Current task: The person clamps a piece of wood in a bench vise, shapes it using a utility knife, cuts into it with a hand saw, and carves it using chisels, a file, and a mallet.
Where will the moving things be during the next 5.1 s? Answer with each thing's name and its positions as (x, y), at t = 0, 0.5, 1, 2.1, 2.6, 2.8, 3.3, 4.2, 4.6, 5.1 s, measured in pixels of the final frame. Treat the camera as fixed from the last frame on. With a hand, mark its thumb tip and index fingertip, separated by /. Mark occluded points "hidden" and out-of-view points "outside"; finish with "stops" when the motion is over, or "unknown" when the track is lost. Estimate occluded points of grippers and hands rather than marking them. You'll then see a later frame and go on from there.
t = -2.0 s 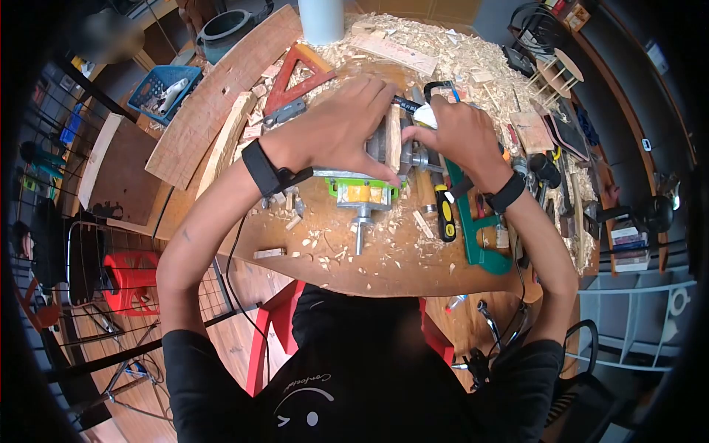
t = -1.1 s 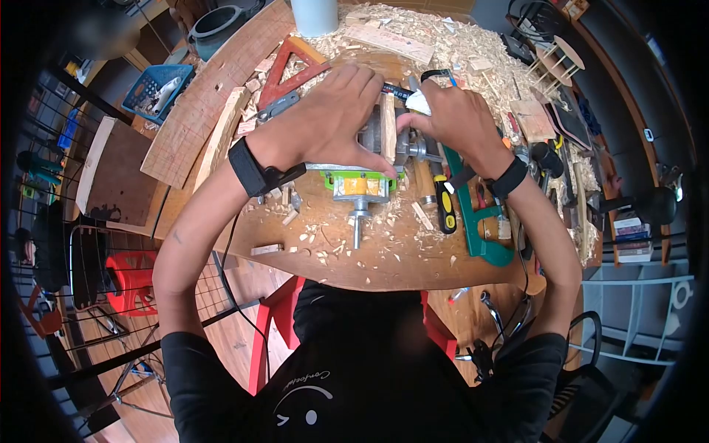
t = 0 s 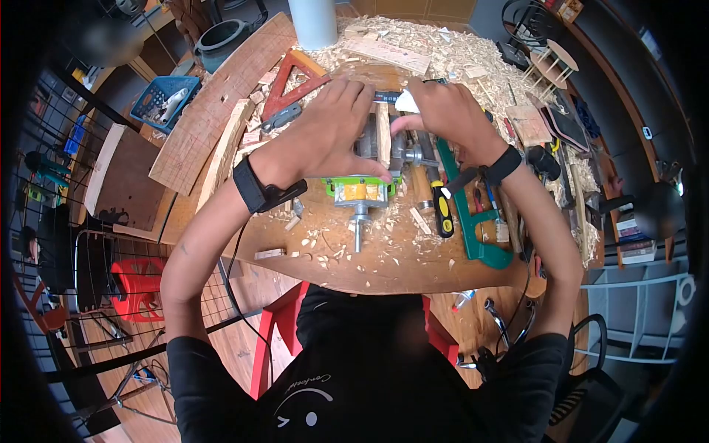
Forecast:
yellow utility knife with white wrap: (403, 101) (402, 101) (405, 105) (405, 114) (405, 110) (405, 112) (406, 114) (407, 117) (410, 122) (413, 126)
left hand: (383, 182)/(372, 85) (385, 180)/(368, 97) (387, 179)/(367, 100) (386, 177)/(374, 100) (388, 176)/(369, 95) (386, 175)/(371, 97) (386, 176)/(374, 99) (388, 176)/(371, 110) stops
right hand: (390, 129)/(421, 94) (386, 130)/(420, 97) (387, 129)/(422, 103) (389, 148)/(421, 105) (390, 137)/(420, 99) (388, 136)/(421, 102) (387, 137)/(426, 110) (391, 141)/(421, 106) (390, 144)/(425, 113) (393, 148)/(430, 119)

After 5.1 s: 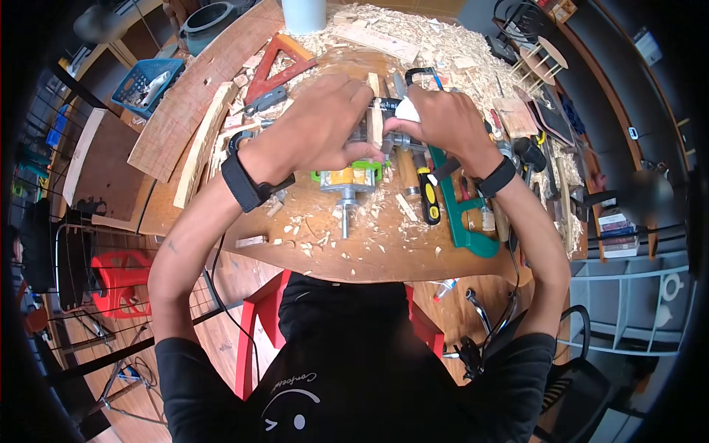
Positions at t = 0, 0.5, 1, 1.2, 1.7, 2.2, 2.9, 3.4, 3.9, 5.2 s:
yellow utility knife with white wrap: (404, 109) (400, 105) (398, 103) (406, 118) (397, 97) (403, 117) (401, 112) (404, 117) (410, 129) (402, 114)
left hand: (381, 161)/(365, 96) (382, 162)/(366, 96) (381, 160)/(361, 99) (384, 164)/(361, 112) (379, 160)/(360, 88) (381, 166)/(361, 108) (383, 158)/(368, 100) (382, 159)/(369, 106) (382, 163)/(364, 117) (382, 158)/(365, 105)
right hand: (382, 131)/(421, 104) (383, 132)/(415, 97) (379, 135)/(414, 96) (385, 142)/(418, 105) (378, 133)/(416, 92) (382, 145)/(412, 107) (378, 136)/(413, 99) (381, 140)/(420, 113) (386, 150)/(426, 126) (378, 139)/(415, 103)

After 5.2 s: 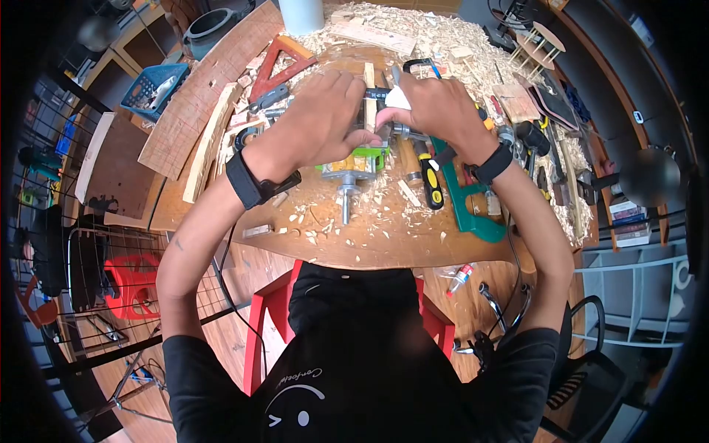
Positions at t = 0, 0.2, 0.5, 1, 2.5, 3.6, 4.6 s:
yellow utility knife with white wrap: (394, 97) (395, 99) (400, 106) (400, 111) (396, 104) (392, 109) (397, 110)
left hand: (377, 140)/(358, 91) (378, 142)/(358, 92) (379, 142)/(362, 98) (375, 142)/(360, 105) (373, 134)/(354, 101) (371, 131)/(354, 99) (373, 134)/(362, 100)
right hand: (373, 123)/(408, 88) (374, 122)/(409, 91) (378, 126)/(418, 101) (380, 132)/(416, 105) (376, 131)/(412, 96) (372, 135)/(409, 103) (376, 137)/(409, 100)

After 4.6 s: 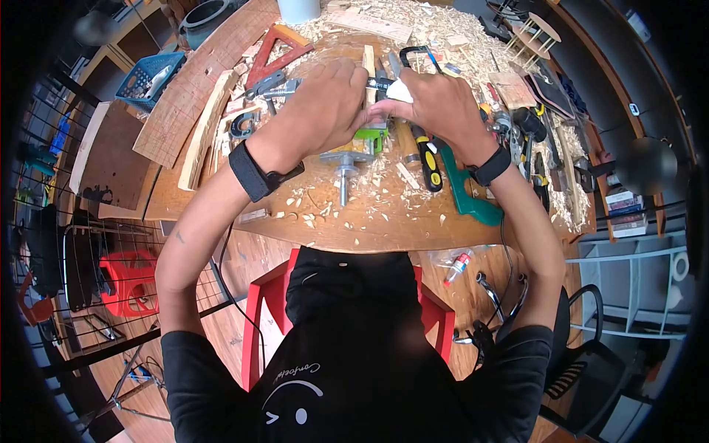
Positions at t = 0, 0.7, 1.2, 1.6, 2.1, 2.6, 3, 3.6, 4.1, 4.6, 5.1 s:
yellow utility knife with white wrap: (397, 90) (398, 101) (397, 92) (397, 97) (397, 97) (396, 102) (395, 105) (394, 109) (393, 110) (396, 108) (393, 87)
left hand: (372, 112)/(361, 79) (365, 118)/(359, 87) (372, 113)/(353, 87) (368, 109)/(356, 84) (368, 112)/(352, 85) (372, 114)/(354, 84) (372, 115)/(359, 76) (374, 115)/(362, 79) (370, 118)/(356, 84) (366, 119)/(350, 88) (377, 115)/(352, 92)
right hand: (375, 115)/(408, 81) (372, 118)/(411, 95) (374, 114)/(409, 83) (374, 114)/(406, 85) (376, 114)/(414, 97) (367, 120)/(413, 105) (365, 120)/(418, 118) (364, 120)/(417, 122) (362, 121)/(414, 126) (375, 116)/(420, 111) (380, 109)/(403, 74)

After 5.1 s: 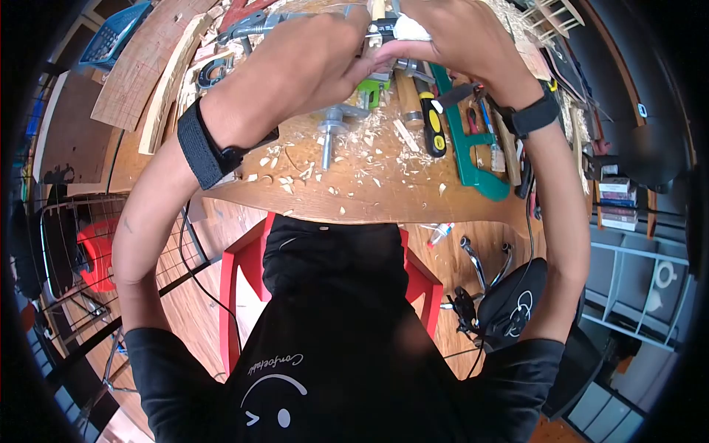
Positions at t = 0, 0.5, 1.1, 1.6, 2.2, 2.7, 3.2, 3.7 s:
yellow utility knife with white wrap: (407, 29) (409, 38) (410, 47) (413, 32) (410, 25) (411, 18) (411, 20) (412, 38)
left hand: (382, 60)/(350, 30) (363, 66)/(345, 39) (369, 57)/(345, 40) (386, 62)/(360, 10) (367, 50)/(361, 13) (382, 54)/(346, 8) (383, 57)/(347, 6) (375, 60)/(354, 23)
right hand: (386, 53)/(418, 16) (384, 59)/(424, 29) (380, 64)/(430, 54) (384, 56)/(442, 33) (380, 64)/(425, 22) (381, 56)/(434, 21) (382, 58)/(436, 22) (377, 63)/(433, 39)

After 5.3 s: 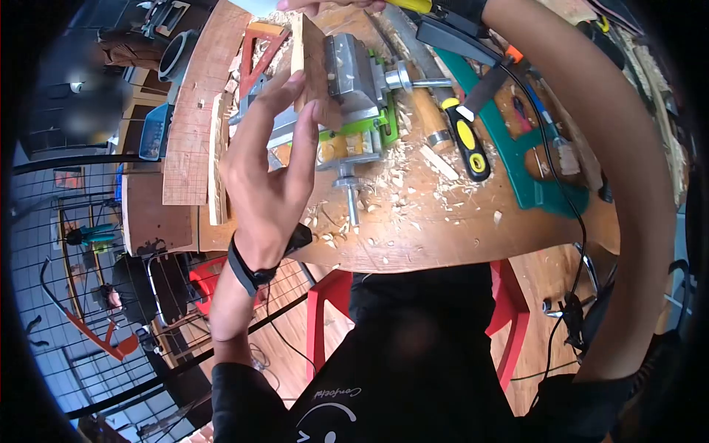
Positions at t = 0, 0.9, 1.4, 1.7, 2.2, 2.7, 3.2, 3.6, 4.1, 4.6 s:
yellow utility knife with white wrap: (408, 4) (290, 15) (280, 34) (243, 59) (248, 37) (225, 60) (225, 54) (234, 56) (239, 66) (225, 71)
small pale wood block: (311, 69) (273, 102) (248, 99) (241, 94) (233, 95) stops
gray and green bench vise: (343, 102) (302, 118) (287, 118) (288, 113) (304, 106) stops
left hand: (309, 112)/(296, 88) (241, 148)/(210, 135) (210, 119)/(213, 102) (212, 87)/(221, 76) (186, 68)/(201, 48) (243, 126)/(199, 80) (257, 132)/(198, 65) (257, 132)/(203, 74) (251, 131)/(212, 84) (245, 122)/(203, 77)
right hand: outside/(312, 0) (264, 41)/(260, 31) (256, 72)/(294, 54) (234, 92)/(263, 85) (245, 66)/(265, 44) (242, 93)/(268, 29) (245, 99)/(264, 24) (250, 91)/(257, 32) (255, 99)/(252, 42) (240, 124)/(252, 38)

